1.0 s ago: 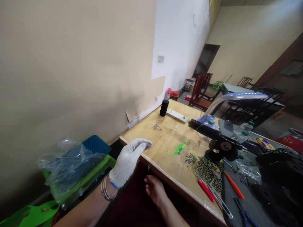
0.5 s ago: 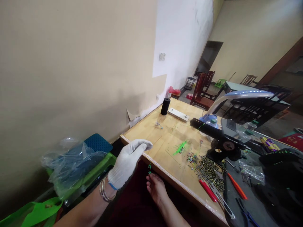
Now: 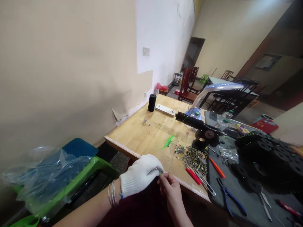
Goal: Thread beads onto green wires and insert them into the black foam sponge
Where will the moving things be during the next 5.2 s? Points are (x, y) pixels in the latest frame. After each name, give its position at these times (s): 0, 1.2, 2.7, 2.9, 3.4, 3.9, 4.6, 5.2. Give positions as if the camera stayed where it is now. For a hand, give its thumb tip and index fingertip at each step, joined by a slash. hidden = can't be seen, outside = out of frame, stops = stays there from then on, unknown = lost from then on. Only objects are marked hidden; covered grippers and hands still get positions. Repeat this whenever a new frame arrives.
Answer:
green wire: (161, 174) (165, 172) (170, 155) (170, 155) (171, 154) (170, 154) (172, 153) (174, 154)
left hand: (158, 170)/(163, 173) (163, 169)/(164, 173) (169, 156)/(171, 160) (170, 156)/(171, 160) (171, 155)/(171, 159) (171, 155)/(171, 160) (174, 155)/(173, 160) (175, 156)/(172, 163)
right hand: (161, 174)/(161, 180) (167, 170)/(167, 178) (178, 153)/(176, 154) (179, 153)/(178, 155) (180, 155)/(178, 156) (179, 154)/(178, 155) (180, 151)/(180, 155) (177, 156)/(175, 157)

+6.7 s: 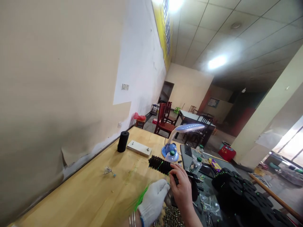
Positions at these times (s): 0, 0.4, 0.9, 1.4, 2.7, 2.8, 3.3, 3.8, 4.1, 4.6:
green wire: (169, 178) (167, 167) (165, 164) (164, 164) (162, 165) (162, 165) (161, 165) hidden hidden hidden
left hand: (171, 183)/(167, 194) (169, 172)/(168, 182) (168, 171)/(167, 181) (166, 169)/(167, 179) (167, 170)/(167, 176) (167, 171)/(167, 176) (158, 194)/(157, 181) (99, 206)/(107, 199) outside/(60, 223) outside
right hand: (171, 174)/(169, 175) (168, 164)/(167, 166) (167, 162)/(166, 165) (166, 161)/(165, 163) (164, 164)/(164, 162) (165, 168)/(164, 161) (165, 170)/(164, 161) (164, 177)/(165, 167) outside outside

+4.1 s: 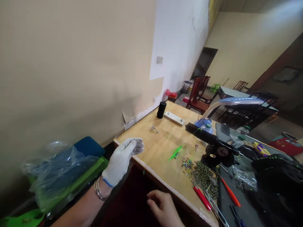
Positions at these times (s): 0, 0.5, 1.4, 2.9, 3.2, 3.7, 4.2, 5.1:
green wire: (144, 172) (143, 172) (177, 192) (176, 169) (176, 168) (180, 168) (183, 169) (206, 138)
left hand: (136, 141)/(139, 141) (128, 148)/(131, 147) (177, 191)/(178, 201) (175, 171)/(176, 174) (175, 170)/(176, 173) (181, 168)/(177, 172) (183, 172)/(180, 174) (207, 141)/(206, 145)
right hand: (148, 202)/(147, 199) (143, 175)/(143, 177) (179, 190)/(177, 197) (186, 168)/(184, 169) (185, 166)/(184, 169) (182, 171)/(181, 175) (186, 170)/(184, 172) (209, 137)/(207, 138)

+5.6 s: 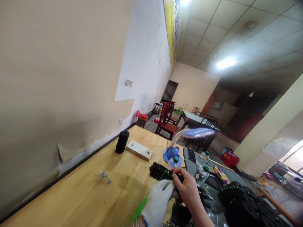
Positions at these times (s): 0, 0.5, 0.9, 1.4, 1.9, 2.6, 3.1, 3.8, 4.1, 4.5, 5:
green wire: (172, 177) (172, 175) (172, 175) (172, 175) (170, 176) (170, 174) (168, 176) (165, 174) (164, 174) (167, 176) (163, 176)
left hand: (177, 183)/(177, 187) (177, 182)/(176, 187) (177, 182)/(176, 187) (177, 182)/(176, 187) (171, 185)/(174, 190) (168, 190)/(172, 194) (169, 189)/(169, 191) (169, 189)/(168, 183) (168, 188)/(168, 189) (165, 194)/(168, 195) outside/(162, 205)
right hand: (174, 174)/(174, 177) (174, 173)/(174, 176) (174, 172)/(172, 175) (174, 172)/(172, 175) (173, 171)/(172, 175) (172, 167)/(173, 172) (170, 171)/(171, 171) (170, 171)/(168, 170) (169, 172)/(168, 170) (172, 176)/(170, 170) (171, 184)/(169, 172)

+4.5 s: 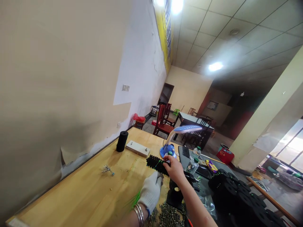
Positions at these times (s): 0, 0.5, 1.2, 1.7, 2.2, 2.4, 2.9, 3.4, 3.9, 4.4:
left hand: (160, 178)/(162, 180) (158, 200)/(156, 185) (62, 212)/(76, 206) outside/(51, 222) outside outside outside outside outside outside
right hand: (165, 164)/(163, 160) (164, 170)/(163, 161) outside outside outside outside outside outside outside outside

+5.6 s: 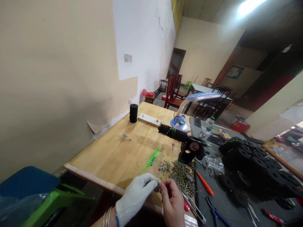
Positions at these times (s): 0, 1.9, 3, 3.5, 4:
green wire: (159, 183) (180, 134) (177, 131) stops
right hand: (162, 184)/(159, 188) (182, 132)/(180, 134) (179, 129)/(179, 132) stops

